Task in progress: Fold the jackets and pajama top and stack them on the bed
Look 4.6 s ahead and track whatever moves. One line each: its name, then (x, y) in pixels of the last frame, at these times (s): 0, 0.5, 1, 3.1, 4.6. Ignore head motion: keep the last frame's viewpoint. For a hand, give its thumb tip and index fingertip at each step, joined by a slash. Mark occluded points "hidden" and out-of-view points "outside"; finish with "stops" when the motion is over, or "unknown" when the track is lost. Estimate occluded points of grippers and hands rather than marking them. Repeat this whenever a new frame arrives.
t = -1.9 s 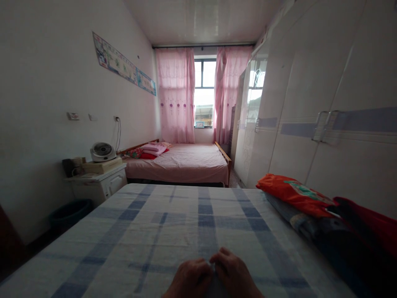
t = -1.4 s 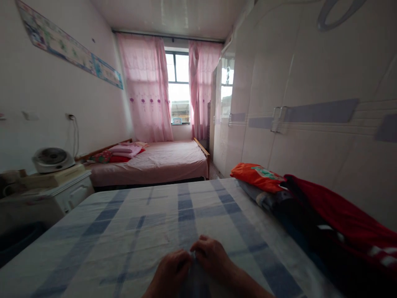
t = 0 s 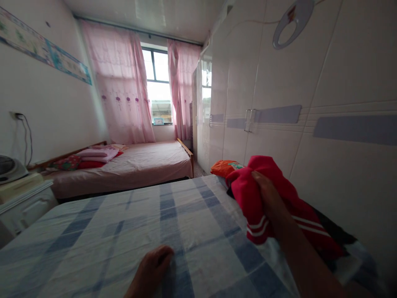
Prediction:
red jacket with white stripes: (267, 199) (188, 244) (204, 246) (5, 292) outside
black jacket with red and grey pattern: (332, 232) (332, 232) (332, 232) (332, 232) (167, 243)
left hand: (171, 254)/(175, 260) (153, 239)/(156, 236) (188, 235)/(187, 216) (101, 248)/(103, 238) (121, 246)/(127, 236)
right hand: (254, 173)/(247, 173) (185, 200)/(185, 214) (238, 203)/(236, 205) (236, 193)/(234, 192) (208, 178)/(210, 189)

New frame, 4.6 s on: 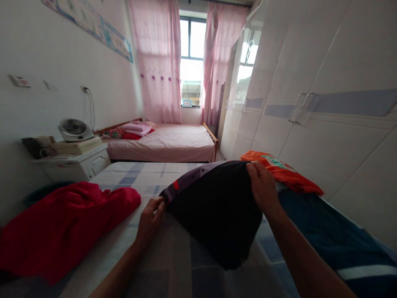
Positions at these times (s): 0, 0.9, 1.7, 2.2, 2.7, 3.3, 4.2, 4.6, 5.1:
black jacket with red and grey pattern: (216, 211) (211, 219) (209, 239) (157, 184) (123, 194) (64, 213) stops
teal jacket with white stripes: (332, 240) (332, 240) (332, 240) (332, 240) (332, 240) (332, 240) (262, 228) (228, 221) (209, 216)
left hand: (162, 203)/(165, 197) (208, 217)/(208, 213) (189, 202)/(184, 200) (131, 111)/(138, 114) unknown
right hand: (251, 164)/(250, 175) (234, 200)/(233, 204) (237, 197)/(234, 198) (234, 200)/(232, 200) (234, 201)/(231, 201) (239, 197)/(235, 197) unknown

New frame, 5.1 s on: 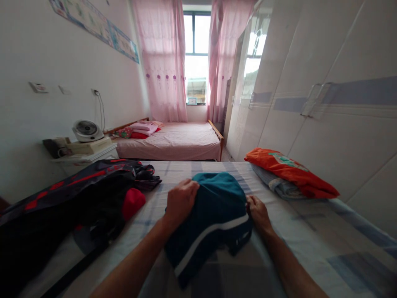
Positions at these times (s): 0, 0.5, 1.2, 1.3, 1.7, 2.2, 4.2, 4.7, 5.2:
teal jacket with white stripes: (211, 217) (180, 173) (178, 228) (175, 228) (123, 138) (68, 204) (84, 207) stops
orange jacket with globe print: (290, 171) (290, 171) (290, 171) (290, 171) (290, 171) (290, 171) (212, 218) (219, 220) (207, 194)
left hand: (197, 185)/(197, 193) (137, 127)/(149, 138) (170, 209)/(173, 201) (167, 200)/(170, 196) (79, 107)/(75, 101) (78, 201)/(72, 210) unknown
right hand: (247, 197)/(245, 203) (241, 200)/(239, 204) (240, 201)/(239, 203) (240, 201)/(239, 203) (240, 201)/(239, 203) (240, 201)/(238, 203) (214, 220)/(213, 209) (222, 208)/(222, 212) (257, 191)/(256, 190)

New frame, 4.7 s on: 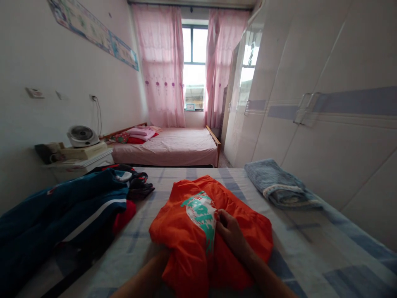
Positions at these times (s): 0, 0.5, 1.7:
orange jacket with globe print: (208, 232) (199, 203) (203, 205)
right hand: (213, 218)/(213, 222) (249, 199)/(249, 198) (225, 214)/(222, 209)

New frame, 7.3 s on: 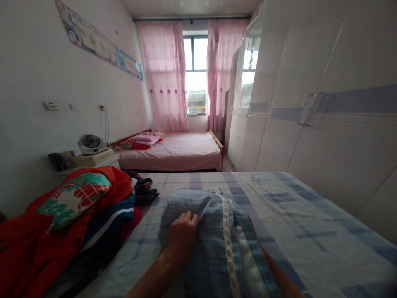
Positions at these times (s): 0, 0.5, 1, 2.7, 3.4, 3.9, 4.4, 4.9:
light blue buttoned pajama top: (214, 240) (198, 248) (183, 256) (174, 238) (173, 228) (172, 219) (200, 234) (196, 237)

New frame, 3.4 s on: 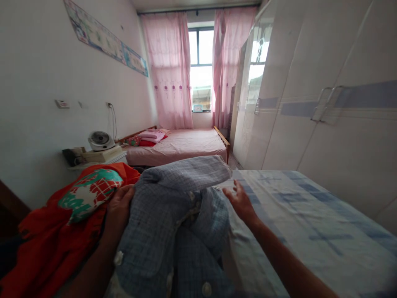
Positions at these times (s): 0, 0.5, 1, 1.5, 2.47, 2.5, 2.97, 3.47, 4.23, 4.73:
light blue buttoned pajama top: (184, 225) (184, 217) (210, 232) (205, 235) (196, 214) (197, 216) (195, 227) (200, 244) (208, 228) (209, 216)
right hand: (224, 188)/(231, 180) (252, 166)/(248, 162) (319, 221)/(318, 216) (262, 206)/(259, 196) (246, 168)/(247, 162) (243, 171)/(245, 165) (232, 263)/(235, 280) (252, 215)/(248, 213) (247, 182)/(246, 178) unknown

